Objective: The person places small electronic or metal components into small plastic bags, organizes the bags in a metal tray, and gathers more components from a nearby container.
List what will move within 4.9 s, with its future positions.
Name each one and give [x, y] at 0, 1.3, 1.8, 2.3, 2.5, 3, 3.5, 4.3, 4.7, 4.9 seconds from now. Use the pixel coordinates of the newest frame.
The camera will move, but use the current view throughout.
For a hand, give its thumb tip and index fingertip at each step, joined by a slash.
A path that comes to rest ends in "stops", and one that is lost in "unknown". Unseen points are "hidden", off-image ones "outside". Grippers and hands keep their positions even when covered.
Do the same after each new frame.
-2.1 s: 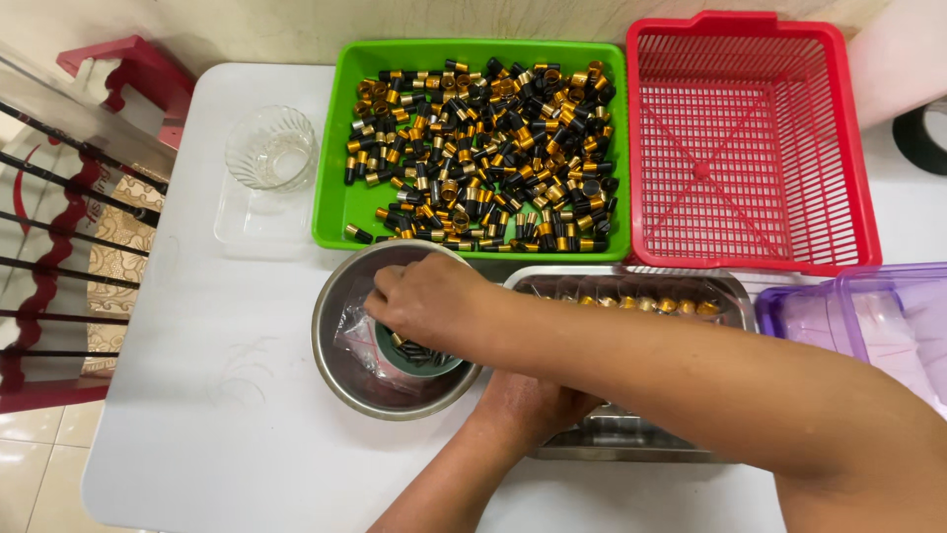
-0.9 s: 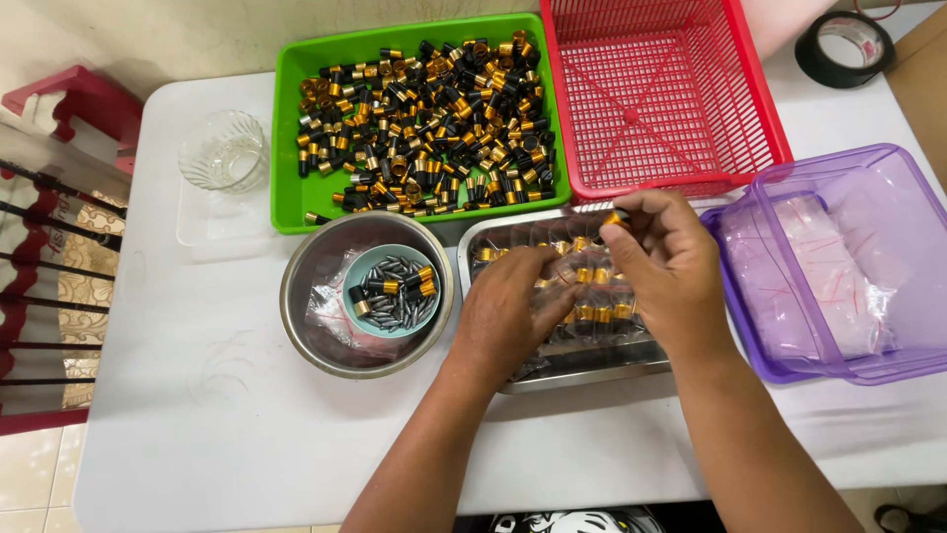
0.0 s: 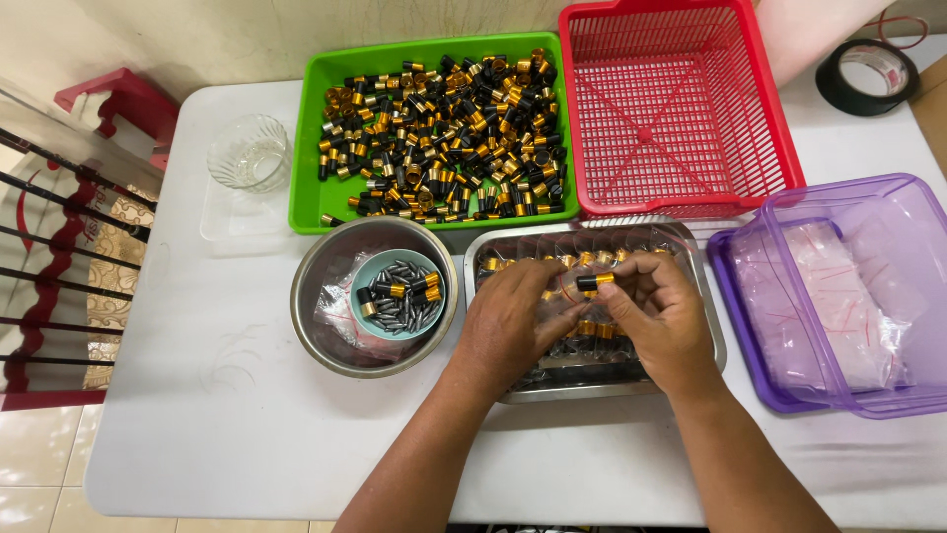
black and gold cap: [593, 281] [573, 294] [560, 294] [583, 295] [585, 302] [591, 320] [598, 314] [604, 323] hidden hidden
small clear zip bag: [568, 289] [579, 291] [578, 288] [588, 297] [589, 304] [599, 300] [603, 298] [601, 301] [591, 311] [594, 310]
left hand: [581, 306]/[566, 266] [577, 308]/[553, 251] [575, 302]/[557, 254] [597, 316]/[589, 280] [595, 305]/[595, 295] [596, 312]/[593, 300] [595, 321]/[594, 312] [607, 342]/[595, 317] [590, 307]/[585, 298] [594, 306]/[588, 297]
right hand: [609, 288]/[616, 276] [616, 282]/[608, 288] [620, 288]/[619, 280] [599, 294]/[596, 291] [598, 298]/[592, 295] [621, 282]/[610, 274] [629, 281]/[619, 274] [626, 283]/[613, 276] [602, 298]/[593, 291] [612, 294]/[603, 285]

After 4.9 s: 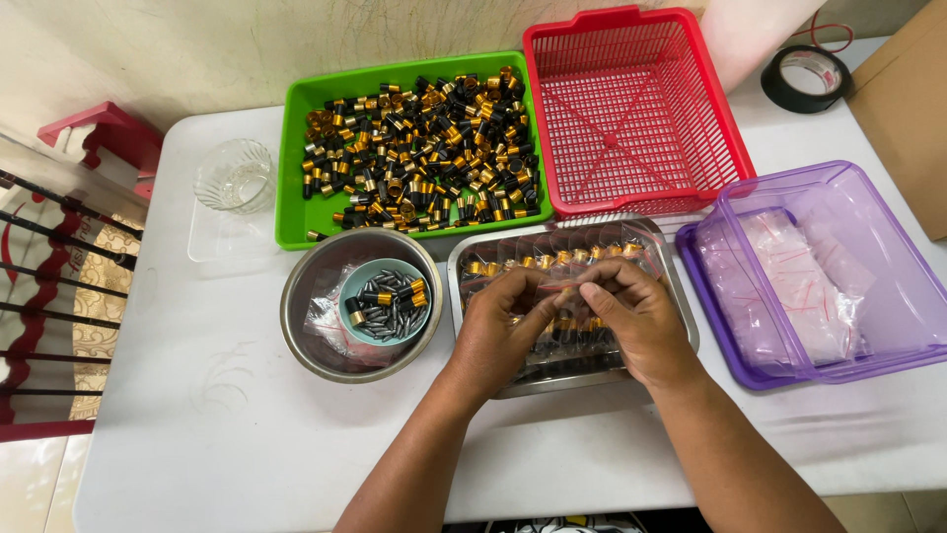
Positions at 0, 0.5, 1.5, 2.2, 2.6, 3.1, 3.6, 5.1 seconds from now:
right hand: [585, 285]/[577, 277] [585, 288]/[580, 281] [576, 299]/[572, 298] [576, 295]/[571, 292] [578, 297]/[575, 293] [579, 298]/[579, 296] [575, 303]/[572, 304] [577, 298]/[574, 296]

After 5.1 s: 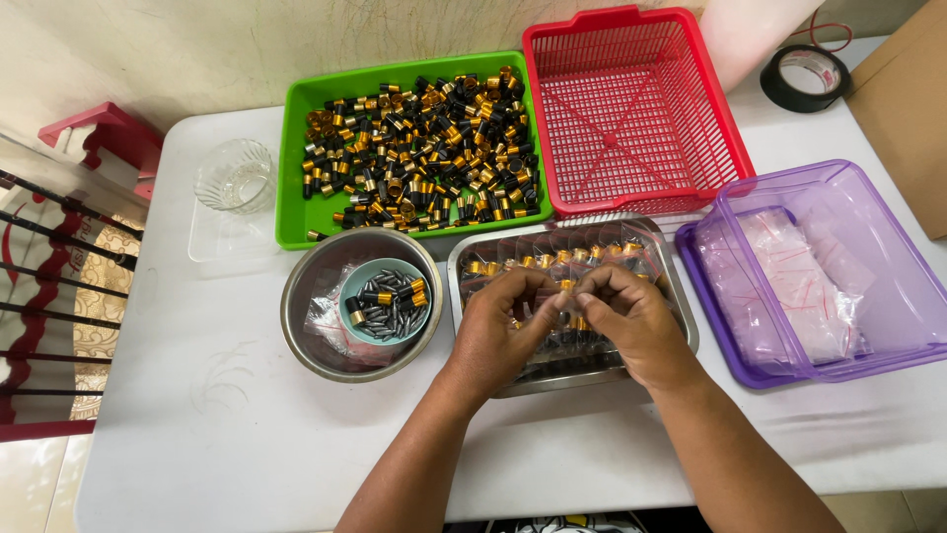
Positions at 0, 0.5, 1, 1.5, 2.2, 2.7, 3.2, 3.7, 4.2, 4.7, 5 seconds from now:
black and gold cap: hidden [567, 319] [570, 317] [571, 319] [583, 314] [559, 298] [547, 345] [535, 361] hidden hidden hidden
small clear zip bag: [571, 306] [570, 307] [573, 306] [573, 307] [579, 304] [560, 288] [541, 333] [533, 350] [530, 353] hidden hidden
left hand: [562, 299]/[557, 295] [561, 299]/[554, 301] [563, 304]/[559, 296] [564, 305]/[557, 303] [561, 300]/[556, 302] [540, 278]/[545, 288] [457, 250]/[485, 262] [480, 251]/[501, 266] [491, 255]/[508, 266] [517, 265]/[527, 275] [560, 294]/[554, 301]
right hand: [577, 297]/[575, 295] [585, 293]/[583, 293] [585, 294]/[583, 295] [587, 293]/[581, 296] [602, 287]/[597, 286] [554, 316]/[547, 297] [546, 358]/[544, 346] [540, 361]/[541, 357] [537, 353]/[539, 362] [529, 351]/[547, 367] [545, 315]/[565, 338]

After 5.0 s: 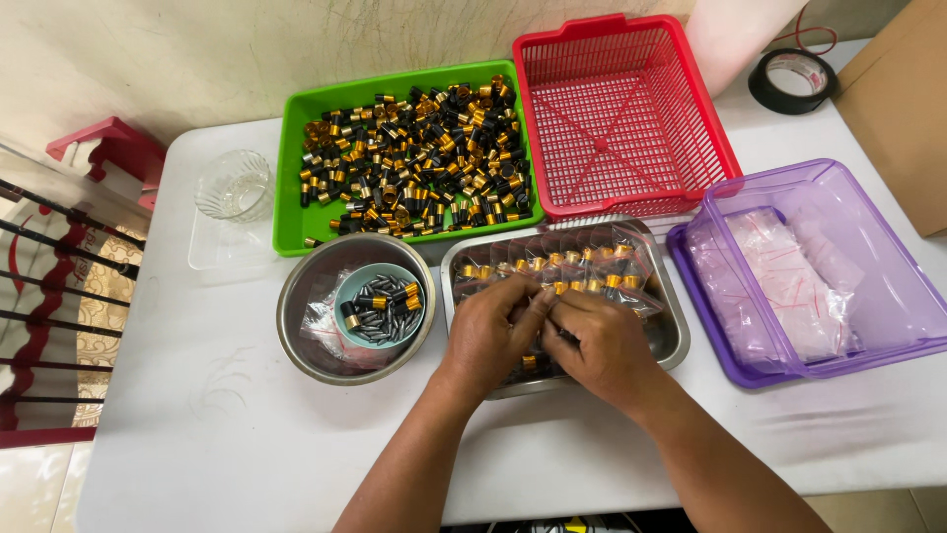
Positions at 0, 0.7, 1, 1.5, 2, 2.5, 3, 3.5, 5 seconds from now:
left hand: [550, 293]/[545, 301] [545, 308]/[543, 311] stops

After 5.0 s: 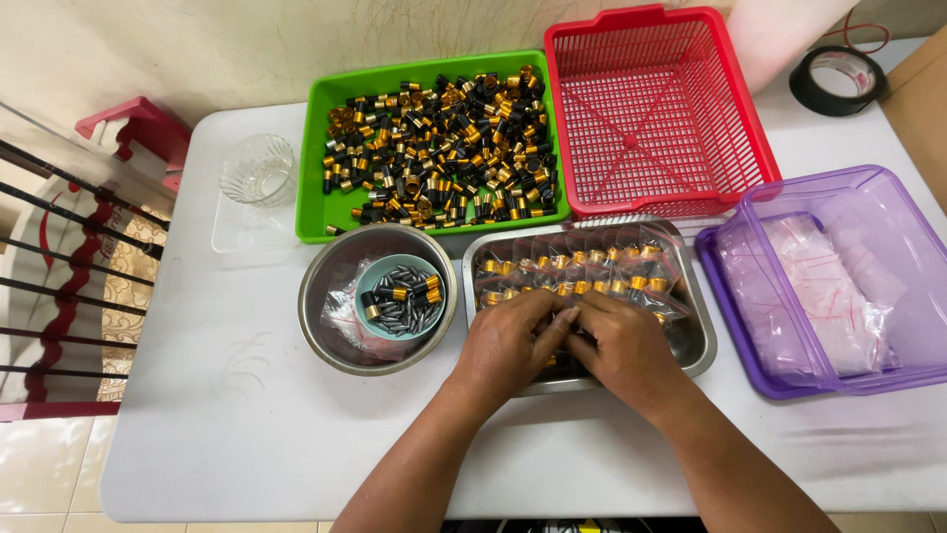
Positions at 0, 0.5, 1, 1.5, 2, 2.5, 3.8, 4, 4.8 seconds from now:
small clear zip bag: hidden hidden hidden hidden hidden hidden [341, 308] [334, 308] [552, 248]
left hand: [572, 311]/[565, 313] [464, 263]/[461, 259] [320, 300]/[315, 290] [341, 313]/[338, 307] [348, 295]/[349, 287] [354, 303]/[353, 283] [329, 325]/[321, 318] [311, 305]/[308, 299] [548, 262]/[538, 259]
right hand: [561, 319]/[582, 336] [554, 319]/[573, 333] [557, 321]/[576, 335] [555, 321]/[573, 335] [557, 321]/[575, 335] [555, 323]/[574, 335] [556, 322]/[572, 333] [556, 322]/[573, 332] [569, 265]/[559, 257]

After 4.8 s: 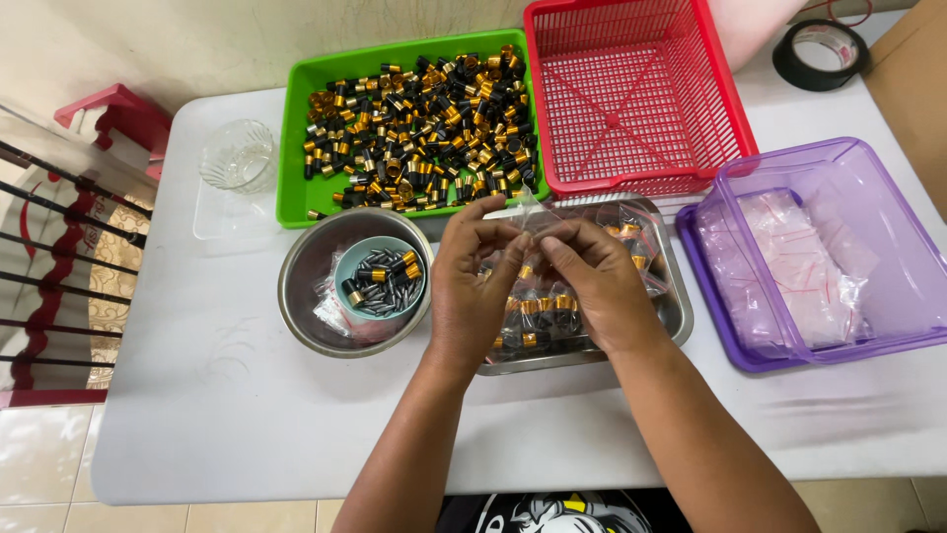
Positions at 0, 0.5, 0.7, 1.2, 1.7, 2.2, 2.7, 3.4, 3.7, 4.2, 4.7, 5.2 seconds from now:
small clear zip bag: [527, 227] [533, 244] [534, 242] [538, 245] [533, 253] [532, 258] [532, 261] [554, 284] [542, 280] [530, 273] [536, 252] [531, 257]
left hand: [521, 239]/[512, 236] [511, 251]/[494, 234] [521, 257]/[482, 213] [511, 255]/[471, 208] [515, 255]/[491, 215] [513, 256]/[496, 219] [513, 256]/[500, 221] [563, 310]/[565, 262] [551, 295]/[555, 260] [537, 286]/[524, 250] [503, 248]/[512, 246] [499, 248]/[502, 248]
right hand: [544, 244]/[535, 236] [561, 244]/[558, 235] [562, 245]/[559, 237] [576, 237]/[570, 234] [561, 247]/[553, 244] [559, 245]/[550, 248] [555, 244]/[557, 267] [570, 247]/[577, 306] [609, 263]/[578, 255] [540, 273]/[559, 244] [561, 253]/[564, 241] [558, 255]/[569, 244]

